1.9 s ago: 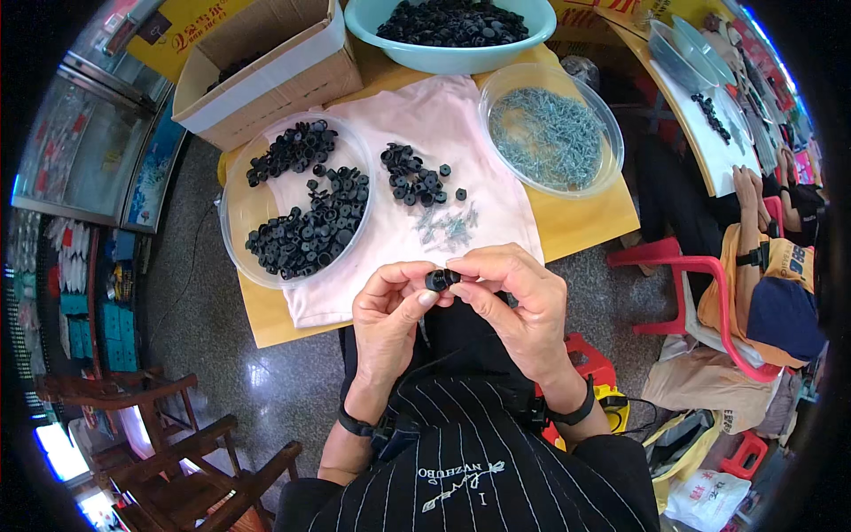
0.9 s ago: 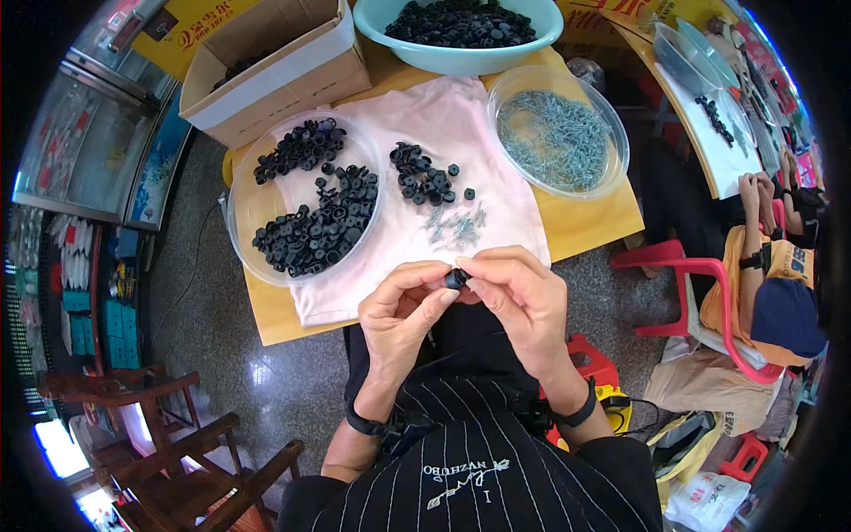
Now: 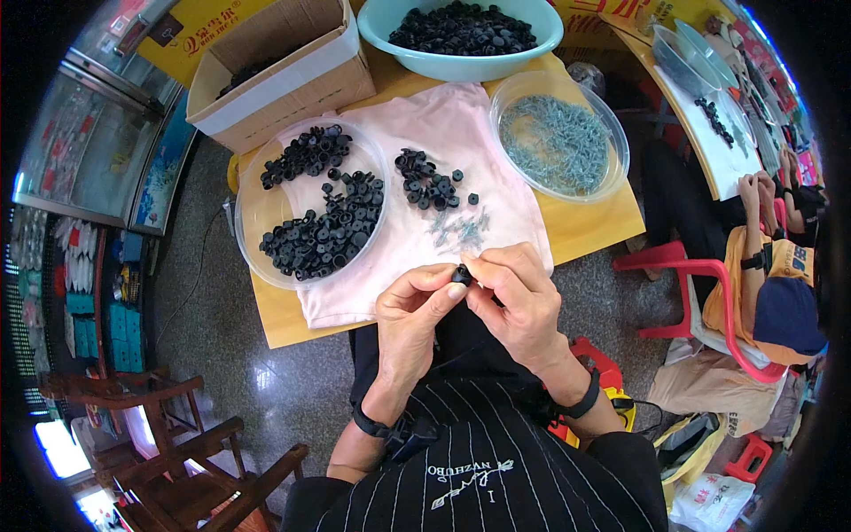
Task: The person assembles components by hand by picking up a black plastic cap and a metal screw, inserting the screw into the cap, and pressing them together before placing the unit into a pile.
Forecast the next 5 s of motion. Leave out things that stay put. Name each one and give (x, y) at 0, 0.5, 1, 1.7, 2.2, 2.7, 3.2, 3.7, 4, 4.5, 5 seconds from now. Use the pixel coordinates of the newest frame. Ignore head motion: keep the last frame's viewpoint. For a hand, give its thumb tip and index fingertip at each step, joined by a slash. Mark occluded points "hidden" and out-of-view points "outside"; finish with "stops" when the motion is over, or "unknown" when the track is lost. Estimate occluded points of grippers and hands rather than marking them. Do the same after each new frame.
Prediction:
small black plastic cap: (457, 176) (457, 176) (457, 176) (457, 176) (457, 176) (455, 173) (476, 208) (497, 245) (491, 254) (476, 270) (477, 270)
small metal screw: hidden hidden hidden hidden hidden hidden hidden hidden (440, 243) (463, 265) (469, 272)
left hand: (456, 292)/(449, 275) (459, 286)/(454, 273) (439, 272)/(446, 264) (431, 269)/(455, 267) (429, 261)/(437, 249) (426, 256)/(430, 244) (442, 258)/(440, 247) (436, 256)/(434, 249) (430, 263)/(431, 242) (455, 278)/(451, 265) (459, 282)/(461, 270)
right hand: (471, 289)/(469, 259) (471, 288)/(473, 265) (467, 271)/(467, 247) (459, 276)/(461, 259) (494, 38)/(508, 26) (469, 179)/(463, 169) (508, 240)/(508, 230) (506, 253)/(502, 243) (498, 262)/(495, 244) (491, 272)/(473, 258) (489, 274)/(473, 263)

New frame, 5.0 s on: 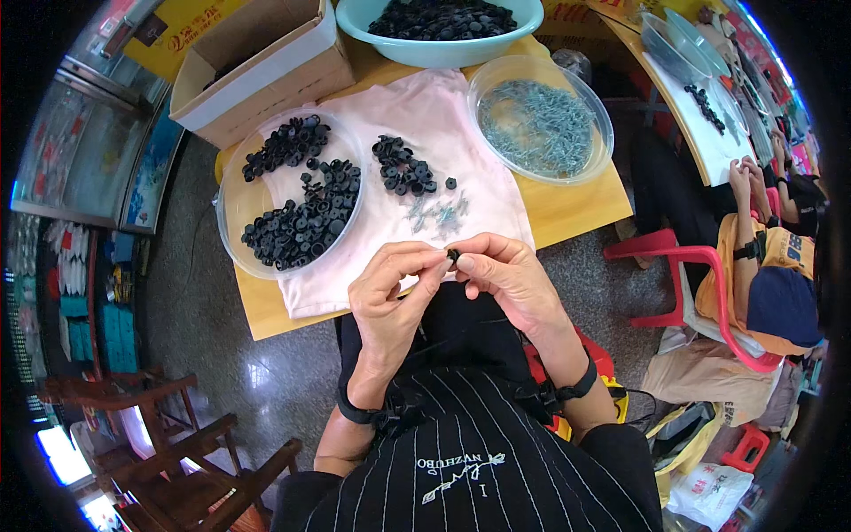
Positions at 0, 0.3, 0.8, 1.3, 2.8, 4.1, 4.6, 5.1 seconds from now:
small black plastic cap: (453, 254) (467, 245) (484, 225) (481, 226) (479, 227) (459, 249) (462, 248) (448, 258)
black plastic socket cap: hidden hidden hidden hidden (433, 229) (440, 260) (437, 255) (430, 261)
left hand: (437, 268)/(438, 255) (451, 264)/(452, 248) (412, 189)/(425, 169) (421, 182)/(425, 168) (432, 244)/(434, 216) (432, 275)/(432, 249) (436, 269)/(432, 249) (429, 277)/(421, 248)
right hand: (467, 259)/(452, 249) (481, 249)/(467, 239) (493, 231)/(481, 222) (490, 235)/(478, 224) (492, 237)/(479, 220) (473, 257)/(462, 237) (479, 250)/(465, 235) (463, 269)/(457, 244)

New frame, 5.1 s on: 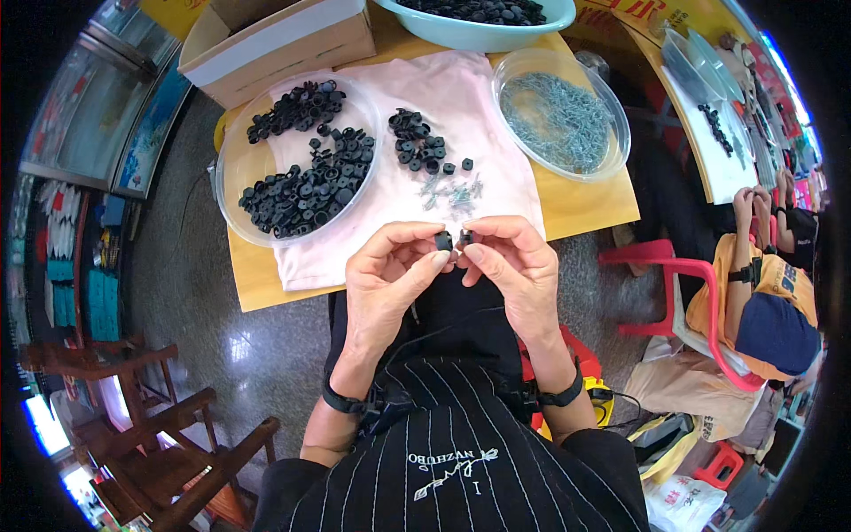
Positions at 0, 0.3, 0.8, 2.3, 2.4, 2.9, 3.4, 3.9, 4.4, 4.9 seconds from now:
right hand: (477, 252)/(473, 226) (468, 252)/(462, 228) (475, 243)/(461, 223) (472, 263)/(465, 236) (474, 261)/(465, 236) (478, 253)/(467, 236) (463, 264)/(469, 229) (459, 255)/(461, 226) stops

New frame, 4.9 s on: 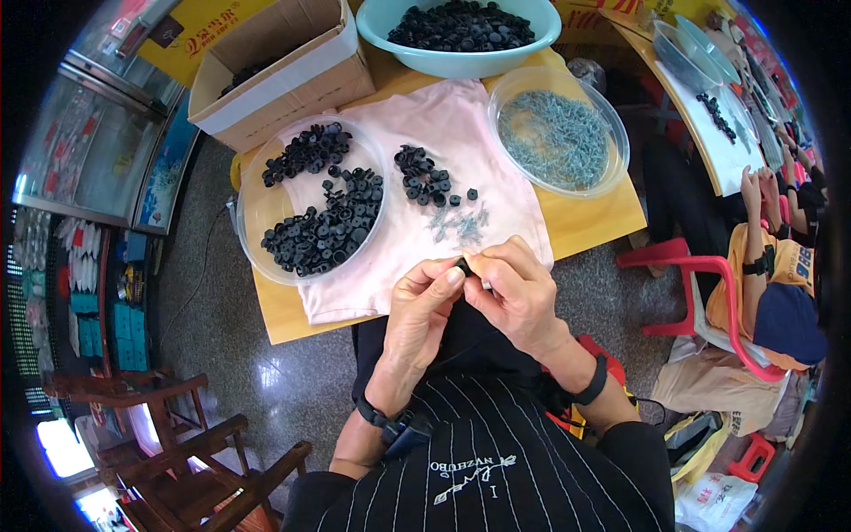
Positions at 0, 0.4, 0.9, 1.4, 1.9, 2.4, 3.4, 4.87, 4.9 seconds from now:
small black plastic cap: (465, 266) (465, 253) (461, 264) (458, 274) (451, 269) (461, 268) (453, 264) (553, 198) (557, 197)
black plastic socket cap: (461, 266) (461, 253) (457, 264) (454, 274) (448, 270) (457, 268) (450, 263) (551, 199) (554, 199)
left hand: (451, 275)/(453, 266) (441, 263)/(451, 257) (438, 267)/(456, 262) (441, 278)/(460, 276) (431, 272)/(457, 271) (450, 280)/(444, 257) (438, 267)/(442, 256) (424, 250)/(442, 256) (423, 251)/(441, 255)
right hand: (470, 277)/(472, 259) (466, 267)/(472, 244) (466, 276)/(468, 252) (463, 285)/(462, 264) (463, 284)/(458, 259) (474, 283)/(471, 261) (463, 278)/(463, 247) (560, 208)/(519, 193) (564, 208)/(522, 193)

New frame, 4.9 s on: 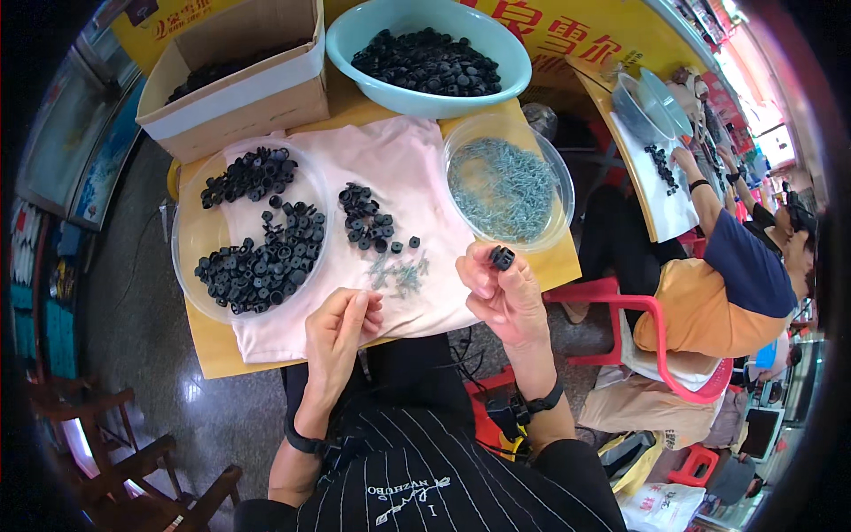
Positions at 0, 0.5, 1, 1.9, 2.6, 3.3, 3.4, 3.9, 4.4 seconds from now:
small black plastic cap: (503, 258) (470, 151) hidden hidden hidden hidden hidden hidden hidden
black plastic socket cap: (500, 259) (469, 153) hidden hidden hidden hidden hidden hidden hidden
small black plastic cap: (396, 247) (396, 247) (396, 247) (450, 277) (439, 299) (438, 301) (438, 300) (409, 317) (398, 318)
small metal screw: hidden hidden hidden hidden hidden hidden (392, 283) (394, 313) (385, 317)
left hand: (360, 295)/(377, 299) (362, 299)/(376, 304) (368, 299)/(380, 302) (369, 286)/(369, 276) (389, 297)/(388, 286) (385, 301)/(386, 290) (383, 304)/(385, 290) (385, 322)/(382, 311) (378, 326)/(373, 316)
right hand: (509, 270)/(467, 250) (466, 168)/(466, 156) (411, 187)/(414, 177) (450, 285)/(453, 271) (452, 312)/(442, 291) (445, 310)/(442, 296) (443, 310)/(441, 294) (423, 318)/(401, 303) (415, 318)/(393, 308)

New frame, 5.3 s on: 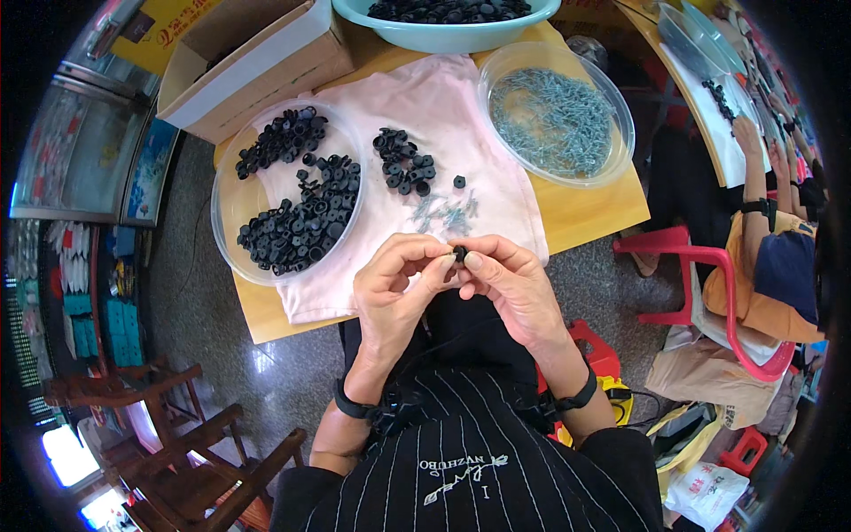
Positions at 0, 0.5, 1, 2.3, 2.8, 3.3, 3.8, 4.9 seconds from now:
small black plastic cap: (460, 253) (495, 226) (475, 233) (474, 254) (458, 265) (453, 268) (448, 264) (445, 264)
black plastic socket cap: hidden hidden (433, 226) (441, 272) (430, 273) (441, 271) (435, 269) (436, 266)
small metal screw: (453, 253) hidden hidden (463, 263) (447, 271) hidden hidden hidden
left hand: (442, 261)/(442, 249) (419, 197)/(420, 186) (433, 239)/(426, 213) (435, 286)/(430, 258) (421, 286)/(419, 257) (436, 287)/(428, 260) (425, 282)/(423, 257) (433, 282)/(426, 254)
right hand: (476, 256)/(456, 243) (504, 237)/(498, 217) (490, 245)/(476, 221) (493, 259)/(473, 240) (469, 280)/(466, 256) (462, 282)/(463, 258) stops

